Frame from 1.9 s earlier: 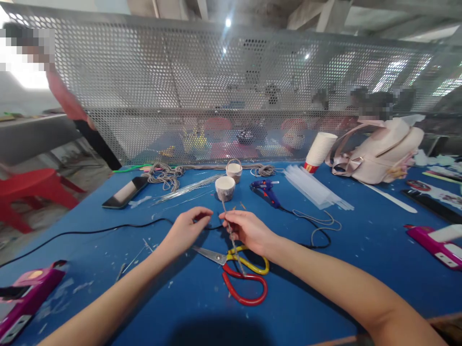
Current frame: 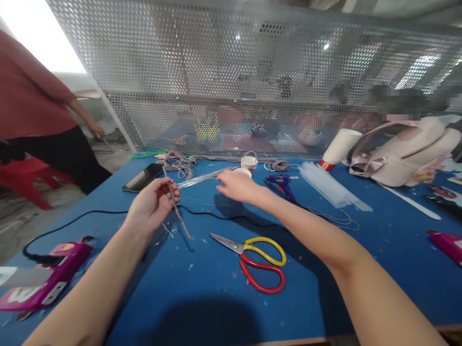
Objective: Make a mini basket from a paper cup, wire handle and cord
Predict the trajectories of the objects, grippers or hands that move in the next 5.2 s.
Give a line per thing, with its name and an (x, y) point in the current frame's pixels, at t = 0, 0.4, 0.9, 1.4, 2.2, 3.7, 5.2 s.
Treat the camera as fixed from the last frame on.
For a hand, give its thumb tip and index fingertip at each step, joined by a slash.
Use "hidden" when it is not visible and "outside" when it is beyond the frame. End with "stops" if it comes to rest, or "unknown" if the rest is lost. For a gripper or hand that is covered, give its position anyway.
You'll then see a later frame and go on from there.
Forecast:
cord-wrapped wire handle: (177, 208) (198, 209) (207, 206) (211, 200) (216, 207) (242, 183) (243, 191)
cord-wrapped cut paper cup: (243, 176) (242, 180) (258, 200) (257, 203) (243, 213) stops
left hand: (171, 183)/(170, 182) (184, 185)/(185, 186) (188, 186)/(190, 186) (192, 187)/(196, 186) (199, 193)/(203, 191) (231, 186)/(233, 188) (237, 204)/(235, 204)
right hand: (219, 189)/(219, 185) (248, 188)/(246, 189) (267, 209)/(258, 200) (264, 214)/(259, 214) (256, 224)/(247, 226) (258, 198)/(256, 199) (255, 205)/(251, 206)

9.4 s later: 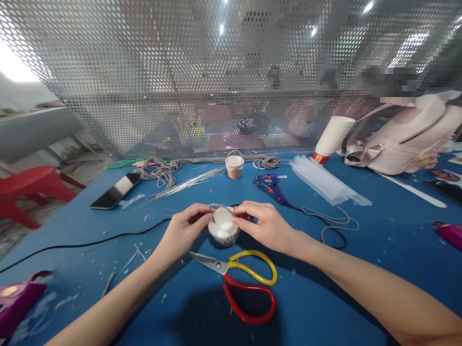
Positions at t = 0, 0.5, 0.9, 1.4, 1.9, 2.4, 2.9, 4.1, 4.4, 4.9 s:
cord-wrapped wire handle: (222, 206) (221, 203) (225, 204) (227, 209) (237, 213) (236, 213) (231, 205) (156, 242) (159, 265) (172, 295)
cord-wrapped cut paper cup: (224, 226) (224, 226) (224, 226) (230, 226) (234, 229) stops
red and yellow scissors: (239, 276) (239, 276) (239, 276) (239, 276) (239, 276) (239, 276) (239, 276) (238, 271) (255, 264) (224, 288)
left hand: (213, 215)/(215, 216) (213, 214)/(215, 214) (214, 220)/(217, 220) (215, 229)/(225, 225) (225, 238)/(228, 233) (226, 217)/(231, 216) (227, 215)/(231, 214) (157, 231)/(153, 226) (154, 241)/(156, 241) (166, 255)/(170, 263)
right hand: (234, 219)/(230, 220) (235, 218)/(229, 217) (240, 212)/(234, 213) (240, 208)/(234, 207) (240, 207)/(232, 206) (237, 208)/(231, 211) (231, 201)/(224, 204) (263, 284)/(251, 277) (261, 319)/(247, 254) (195, 324)/(208, 286)

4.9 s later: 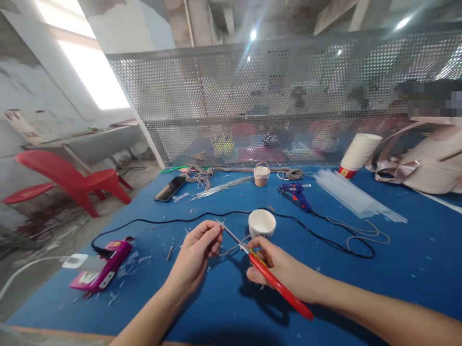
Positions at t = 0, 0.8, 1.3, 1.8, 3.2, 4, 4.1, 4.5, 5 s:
cord-wrapped wire handle: (224, 254) (227, 258) (225, 259) (224, 263) (172, 269) (240, 227) (244, 225) (259, 174) (260, 174)
red and yellow scissors: (258, 262) (255, 262) (255, 262) (255, 266) (273, 270) (288, 272) stops
left hand: (221, 226)/(221, 234) (225, 233)/(224, 244) (224, 234)/(223, 245) (228, 238)/(225, 249) (161, 240)/(160, 244) (233, 193)/(239, 192) (235, 192)/(242, 191) (238, 190)/(241, 200) (221, 223)/(211, 229)
right hand: (242, 274)/(246, 258) (245, 276)/(246, 261) (242, 274)/(244, 262) (244, 277)/(248, 268) (275, 281)/(259, 256) (270, 222)/(263, 218) (270, 218)/(267, 215) (274, 199)/(275, 204) (273, 200)/(277, 205)

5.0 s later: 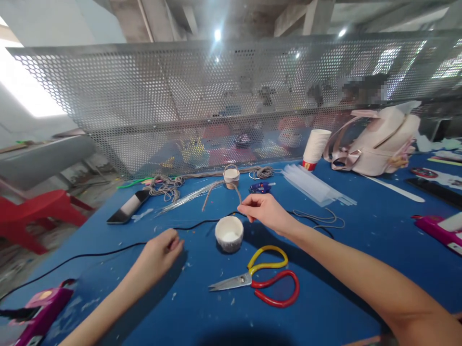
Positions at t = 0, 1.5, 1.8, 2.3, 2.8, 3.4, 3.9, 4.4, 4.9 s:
cord-wrapped wire handle: (222, 183) (228, 204) (229, 210) (229, 213) (229, 213) (231, 213) (231, 212) stops
left hand: (184, 243)/(172, 252) (219, 224)/(219, 221) (219, 225)/(221, 224) (220, 226)/(220, 227) (219, 225)/(220, 227) (221, 228)/(222, 230) (220, 233)/(222, 227) (226, 248)/(225, 217) (234, 247)/(221, 215)
right hand: (237, 209)/(242, 213) (239, 221)/(238, 223) (240, 224)/(239, 227) (241, 225)/(240, 229) (241, 225)/(240, 229) (242, 223)/(243, 228) (246, 226)/(240, 223) (246, 243)/(232, 219) (259, 214)/(244, 201)

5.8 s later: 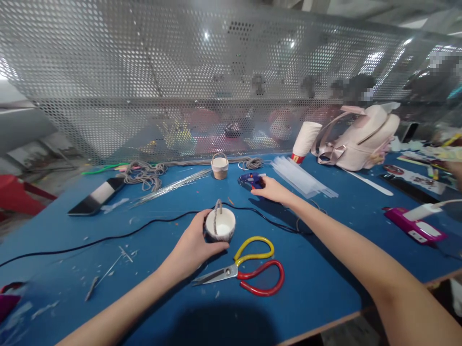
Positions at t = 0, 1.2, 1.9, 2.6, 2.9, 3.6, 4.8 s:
cord-wrapped wire handle: (218, 204) (217, 204) (217, 206) (212, 207) (210, 206) (210, 206) (204, 212)
blue hot glue gun: (252, 182) (260, 176) (257, 213) (255, 214) (256, 212) (244, 215) (241, 204)
left hand: (227, 242)/(215, 212) (215, 213)/(216, 210) (221, 209)/(225, 205) (218, 208)/(219, 209) (219, 207)/(219, 209) (217, 207)/(219, 209) (213, 211)/(214, 216)
right hand: (252, 192)/(253, 184) (255, 189)/(255, 190) (257, 229)/(253, 230) (255, 230)/(253, 230) (256, 229)/(253, 230) (252, 228)/(255, 229) (246, 223)/(252, 229)

